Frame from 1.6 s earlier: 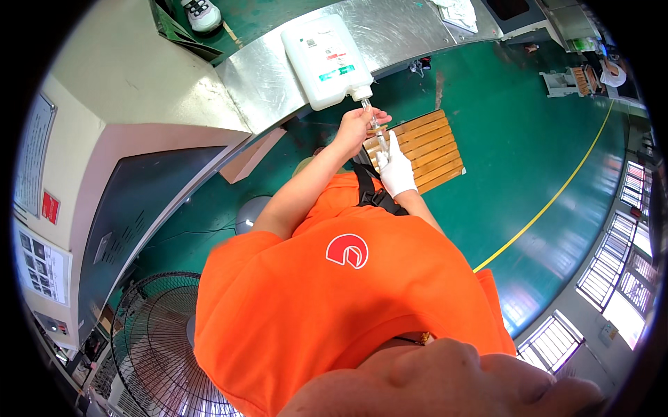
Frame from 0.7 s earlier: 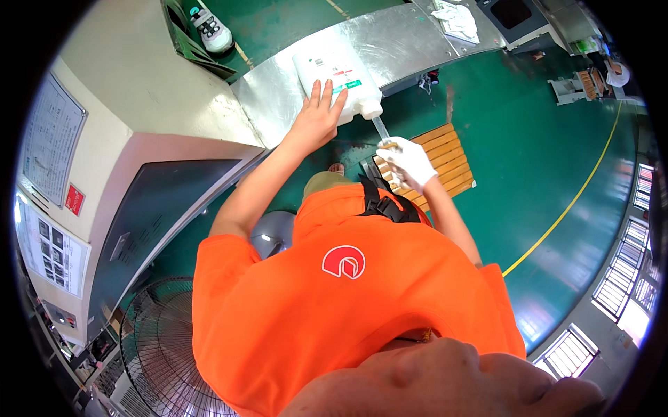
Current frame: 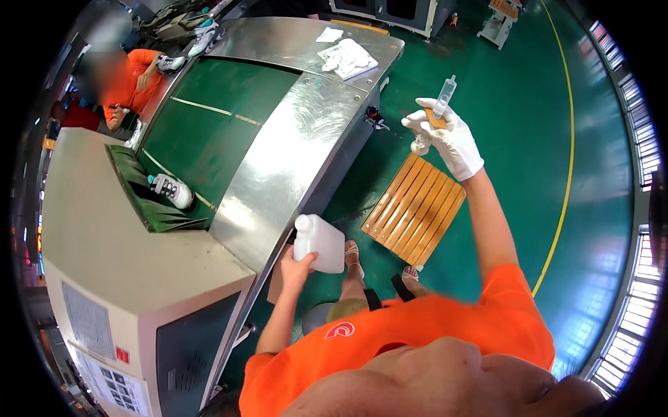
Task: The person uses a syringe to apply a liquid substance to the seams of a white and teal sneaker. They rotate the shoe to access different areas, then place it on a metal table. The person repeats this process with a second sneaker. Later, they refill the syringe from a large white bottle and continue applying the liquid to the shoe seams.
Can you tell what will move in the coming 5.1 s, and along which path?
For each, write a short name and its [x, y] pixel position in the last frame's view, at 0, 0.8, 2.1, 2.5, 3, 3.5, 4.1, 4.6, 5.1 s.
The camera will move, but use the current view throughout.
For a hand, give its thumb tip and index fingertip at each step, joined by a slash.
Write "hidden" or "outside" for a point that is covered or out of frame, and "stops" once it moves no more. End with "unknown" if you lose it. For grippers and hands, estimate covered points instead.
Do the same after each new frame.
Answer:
large white plastic bottle: [319, 244] [303, 237] hidden hidden hidden hidden hidden hidden hidden
clear syringe with yellow pad: [438, 108] [425, 183] [283, 44] [292, 8] outside [253, 13] [365, 21] [333, 25] [315, 36]
small white cloth: [330, 34] [330, 34] [330, 34] [330, 34] [330, 34] [330, 34] [330, 34] [306, 17] [295, 30]
left hand: [314, 254]/[303, 244] [299, 233]/[291, 235] [287, 252]/[286, 242] [277, 202]/[277, 195] [305, 109]/[302, 104] [306, 117]/[302, 113] [321, 51]/[321, 47] [304, 19]/[305, 18] [293, 24]/[290, 26]
right hand: [423, 125]/[419, 106] [426, 195]/[419, 186] [273, 71]/[265, 51] [281, 27]/[276, 20] [248, 12]/[239, 6] [251, 26]/[240, 18] [365, 32]/[358, 29] [338, 34]/[330, 33] [323, 42]/[313, 42]

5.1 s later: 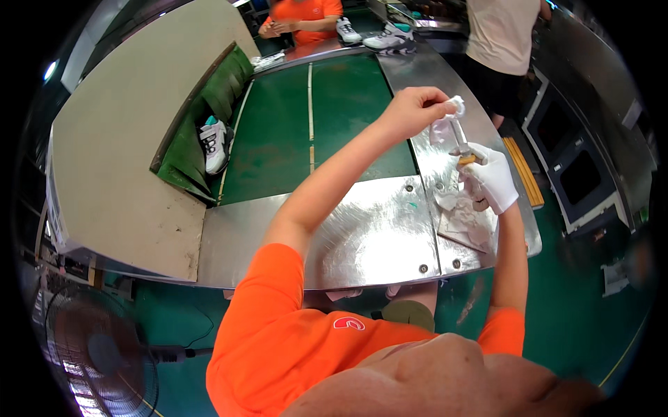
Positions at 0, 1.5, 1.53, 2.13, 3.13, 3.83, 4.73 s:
clear syringe with yellow pad: [463, 149] [415, 167] [416, 175] [378, 164] [344, 102] [358, 102] [351, 109]
small white cloth: [447, 120] [465, 164] stops
small teal needle tip: [412, 205] hidden hidden hidden [294, 126] [304, 138] [285, 139]
left hand: [452, 110]/[449, 109] [348, 183]/[350, 184] [344, 187]/[345, 188] [332, 182]/[339, 183] [291, 115]/[309, 123] [304, 120]/[309, 137] [289, 115]/[296, 136]
right hand: [464, 166]/[455, 153] [406, 182]/[406, 177] [406, 187]/[406, 183] [365, 179]/[365, 168] [330, 124]/[327, 107] [344, 124]/[341, 108] [344, 135]/[337, 116]

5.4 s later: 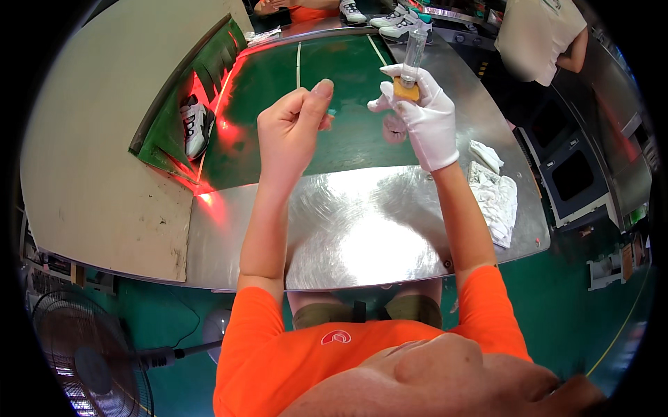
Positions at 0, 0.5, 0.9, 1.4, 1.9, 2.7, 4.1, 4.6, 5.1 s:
clear syringe with yellow pad: [409, 73] [414, 73] [414, 73] [414, 72] [417, 71] [420, 70] [387, 102] [410, 85] [397, 91]
small teal needle tip: [331, 113] [331, 113] [332, 113] [331, 113] [332, 114] [332, 114] hidden [368, 104] [364, 102]
left hand: [324, 85]/[327, 113] [327, 87]/[330, 113] [327, 87]/[328, 113] [325, 88]/[328, 112] [327, 89]/[330, 114] [326, 88]/[329, 113] [354, 94]/[348, 127] [357, 105]/[354, 100] [350, 101]/[354, 101]
right hand: [390, 94]/[388, 71] [392, 91]/[391, 68] [392, 93]/[391, 69] [392, 91]/[391, 68] [395, 89]/[396, 66] [398, 86]/[398, 65] [353, 122]/[363, 103] [379, 103]/[382, 87] [375, 101]/[370, 96]

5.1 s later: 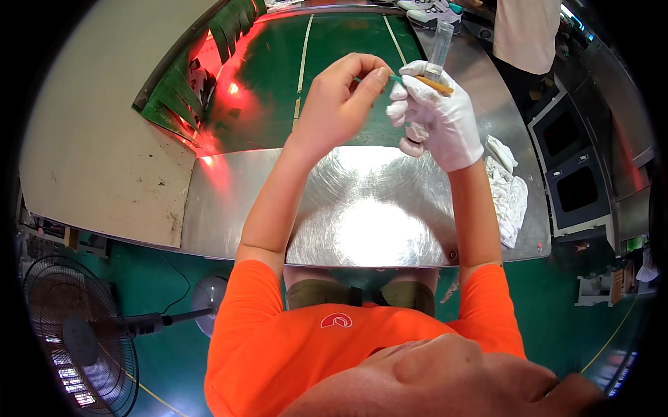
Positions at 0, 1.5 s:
clear syringe with yellow pad: [433, 73] [420, 77]
small teal needle tip: [397, 78] [384, 82]
left hand: [383, 74]/[386, 75] [375, 78]/[373, 78]
right hand: [410, 79]/[404, 73] [387, 92]/[399, 82]

